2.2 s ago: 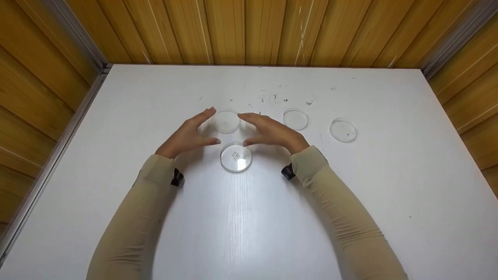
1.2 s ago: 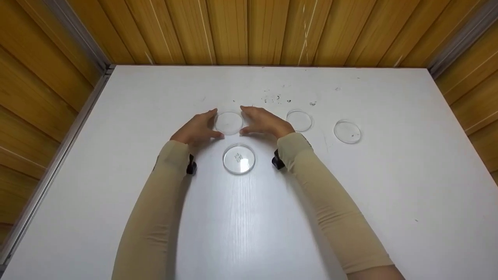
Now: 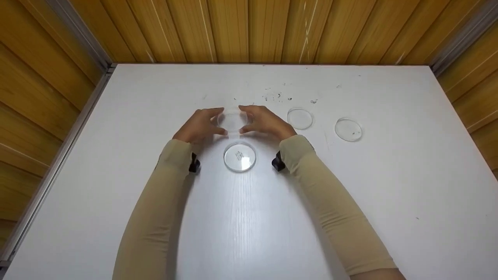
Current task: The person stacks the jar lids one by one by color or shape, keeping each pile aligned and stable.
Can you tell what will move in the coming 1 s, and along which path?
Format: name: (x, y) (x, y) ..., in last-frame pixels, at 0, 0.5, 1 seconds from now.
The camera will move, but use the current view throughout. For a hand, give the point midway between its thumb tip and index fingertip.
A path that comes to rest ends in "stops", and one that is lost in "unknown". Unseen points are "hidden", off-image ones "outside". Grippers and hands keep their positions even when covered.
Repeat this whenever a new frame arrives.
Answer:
large clear round lid: (232, 121) (234, 126) (237, 137)
left hand: (230, 123) (231, 129) (233, 141)
right hand: (243, 122) (245, 126) (247, 139)

